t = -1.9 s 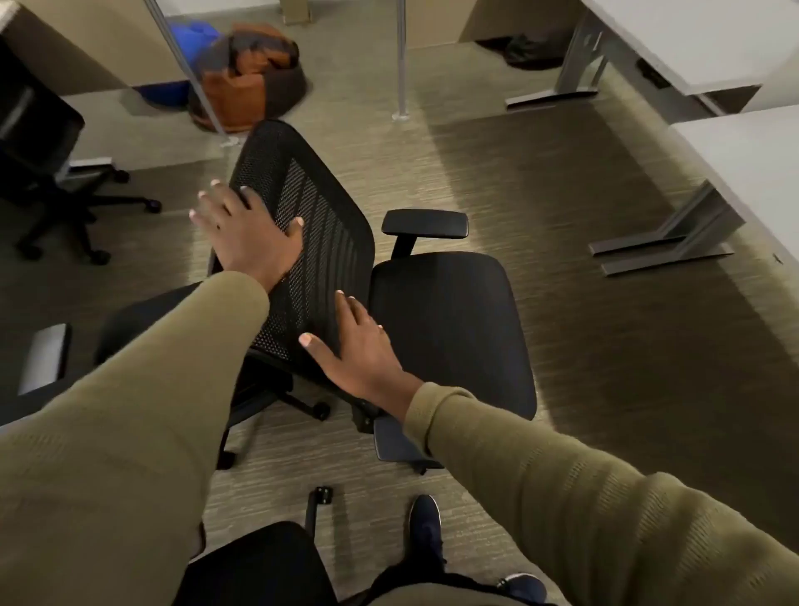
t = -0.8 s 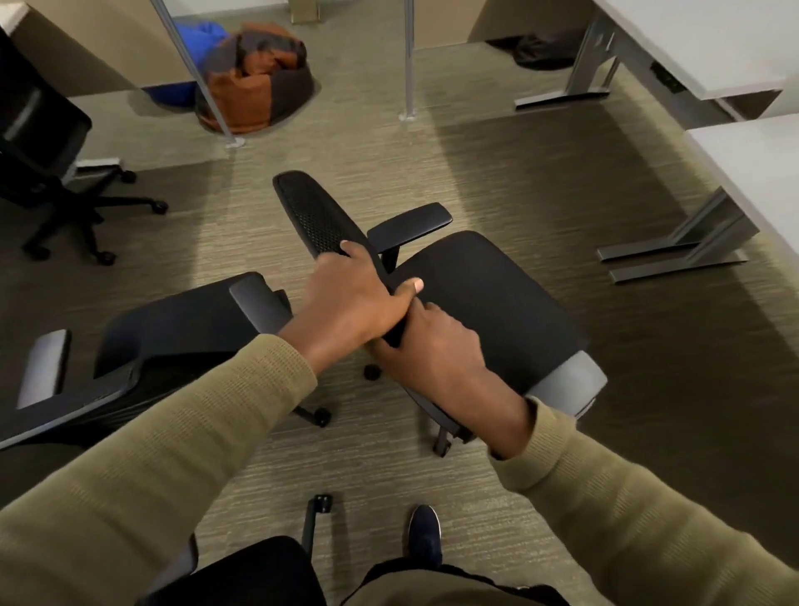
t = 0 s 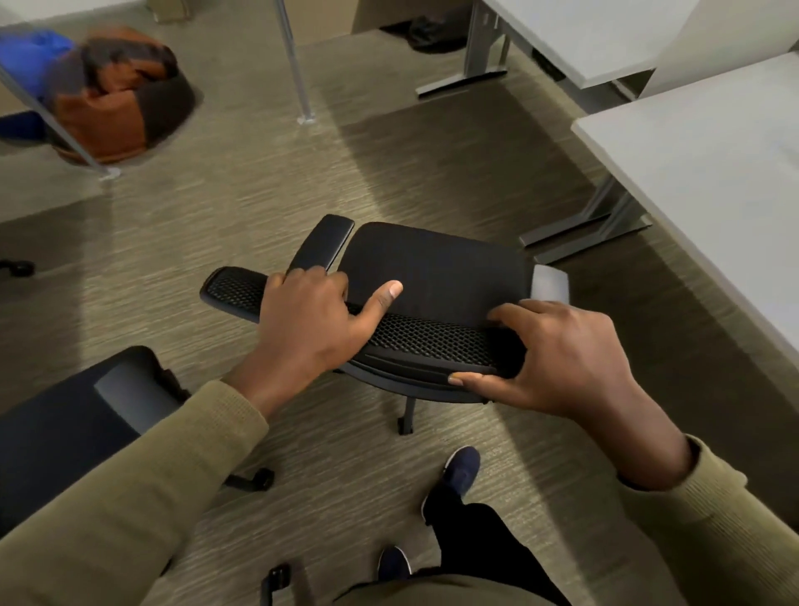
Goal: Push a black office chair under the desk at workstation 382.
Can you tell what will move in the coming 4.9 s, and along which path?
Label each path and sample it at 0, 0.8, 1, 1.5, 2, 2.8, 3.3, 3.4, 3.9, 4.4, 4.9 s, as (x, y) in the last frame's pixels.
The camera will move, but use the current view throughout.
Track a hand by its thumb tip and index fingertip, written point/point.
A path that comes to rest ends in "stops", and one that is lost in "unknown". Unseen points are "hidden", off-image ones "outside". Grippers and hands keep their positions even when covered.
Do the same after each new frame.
black mesh-back office chair: (418, 312) (413, 182) (404, 156) (380, 108) (376, 67) (382, 23) (402, 27) (405, 28) (425, 46) (435, 54) (450, 54)
left hand: (393, 282)/(338, 313) (404, 91)/(365, 133) (387, 54)/(352, 94) outside/(332, 24) outside outside outside outside outside outside outside
right hand: (453, 367)/(489, 317) (456, 127)/(477, 121) (430, 87)/(455, 86) (386, 4)/(412, 12) outside outside outside outside outside outside outside

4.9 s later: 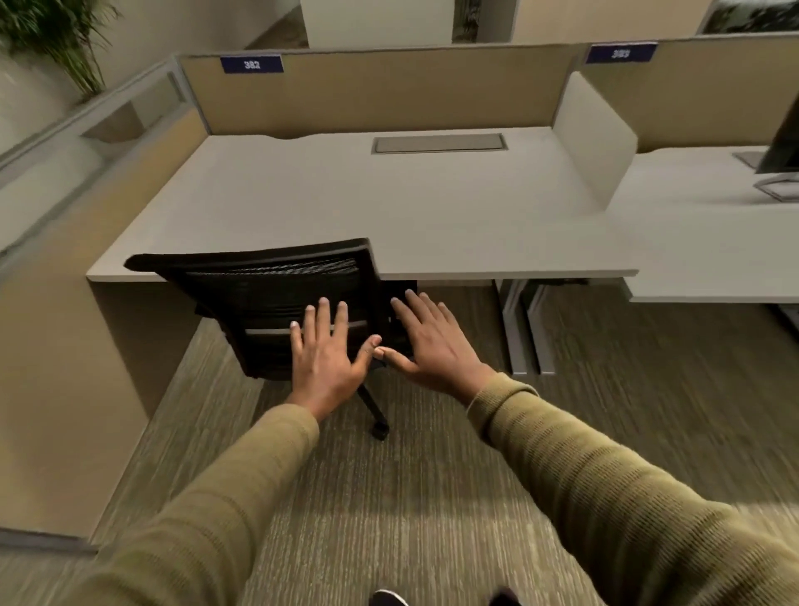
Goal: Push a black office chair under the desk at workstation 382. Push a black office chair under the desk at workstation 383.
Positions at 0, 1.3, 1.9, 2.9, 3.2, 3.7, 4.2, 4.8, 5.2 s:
left hand: (374, 338)/(340, 306) outside outside unknown
right hand: (378, 348)/(398, 299) outside outside unknown

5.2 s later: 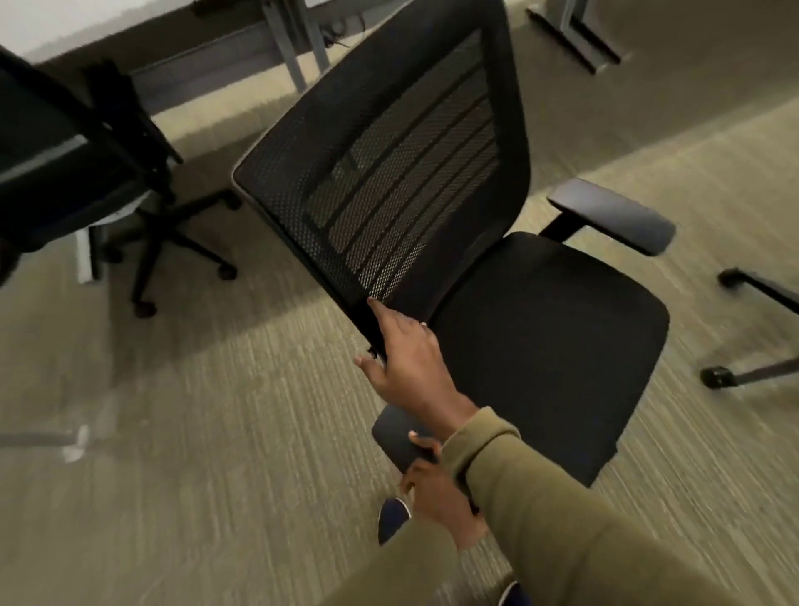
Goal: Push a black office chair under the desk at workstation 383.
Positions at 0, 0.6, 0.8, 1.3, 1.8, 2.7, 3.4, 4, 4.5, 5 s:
black mesh-back office chair: (468, 269) (358, 296) (345, 298) (371, 314) (407, 325) (422, 282) (419, 174) (453, 98) (453, 64) (455, 46)
right hand: (356, 353)/(376, 295) (300, 427)/(305, 348) (329, 432)/(318, 362) (423, 444)/(406, 389) (385, 475)/(421, 366) (469, 289)/(528, 260) (456, 11)/(489, 45) outside outside outside

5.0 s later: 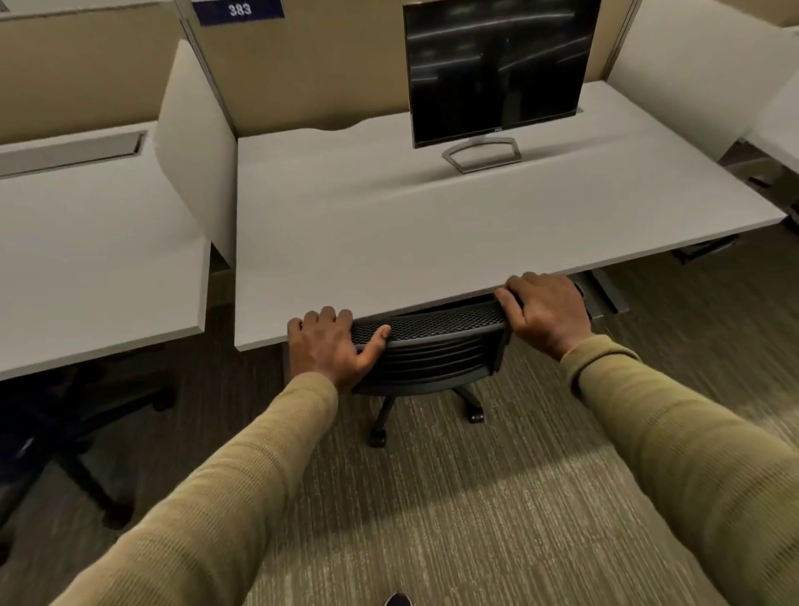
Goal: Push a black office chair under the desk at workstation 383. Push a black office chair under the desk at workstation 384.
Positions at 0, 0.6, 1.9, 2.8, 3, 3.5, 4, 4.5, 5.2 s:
black mesh-back office chair: (431, 352) (434, 344) (425, 334) stops
left hand: (381, 328)/(340, 338) (403, 318)/(359, 318) outside outside outside unknown
right hand: (500, 289)/(513, 298) (488, 371)/(518, 321) outside outside unknown

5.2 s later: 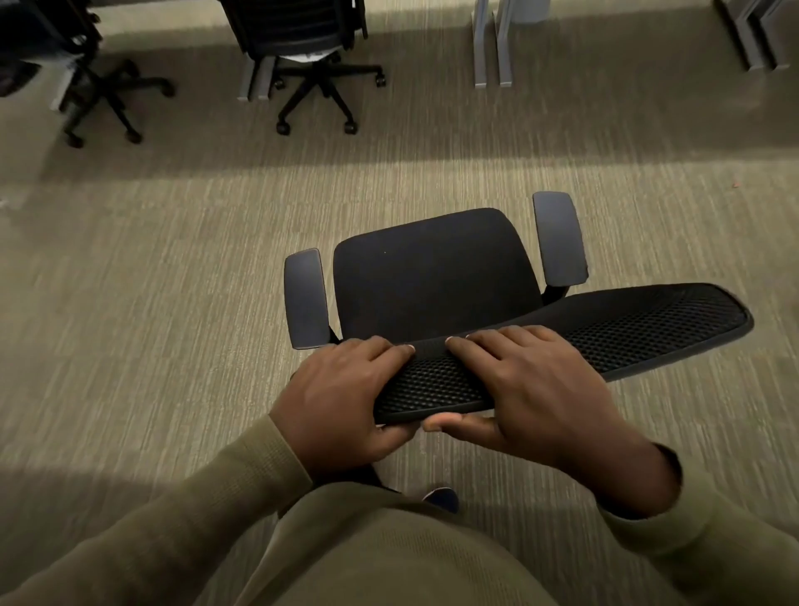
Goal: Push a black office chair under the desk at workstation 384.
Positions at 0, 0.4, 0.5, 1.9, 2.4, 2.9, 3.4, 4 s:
black mesh-back office chair: (468, 319) (456, 277) (456, 263) (505, 102) (553, 63) (591, 37) (624, 2) outside
left hand: (424, 420)/(412, 348) (392, 308)/(380, 265) (390, 269)/(379, 233) outside outside outside outside outside
right hand: (430, 414)/(457, 344) (395, 297)/(425, 257) (409, 248)/(438, 223) outside outside outside outside outside

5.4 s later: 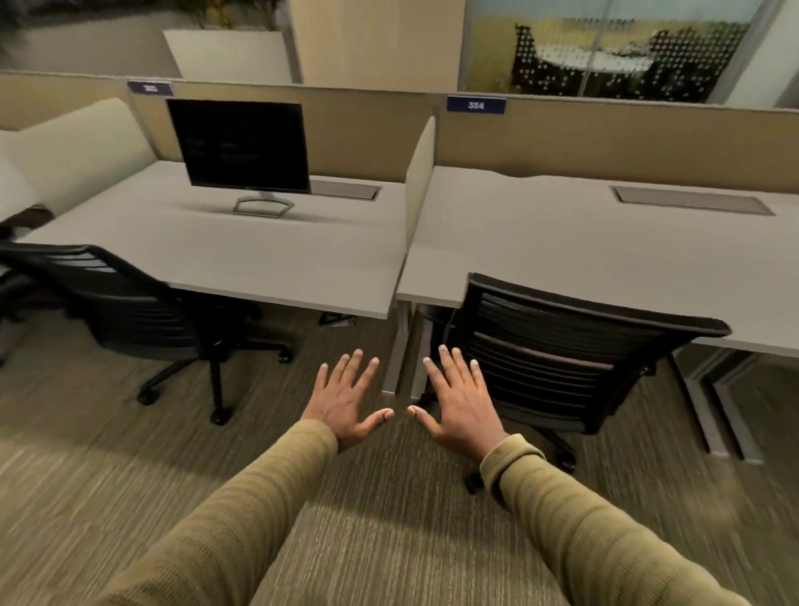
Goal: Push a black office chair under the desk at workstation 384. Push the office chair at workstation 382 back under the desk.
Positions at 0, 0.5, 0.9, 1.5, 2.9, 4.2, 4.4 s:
black mesh-back office chair: (15, 294) (15, 294) (15, 294) (15, 294) (15, 294) outside outside
left hand: (390, 406)/(372, 355) (159, 430)/(140, 381) outside outside outside outside outside
right hand: (410, 406)/(428, 357) (173, 430)/(201, 375) outside/(5, 403) outside outside outside outside

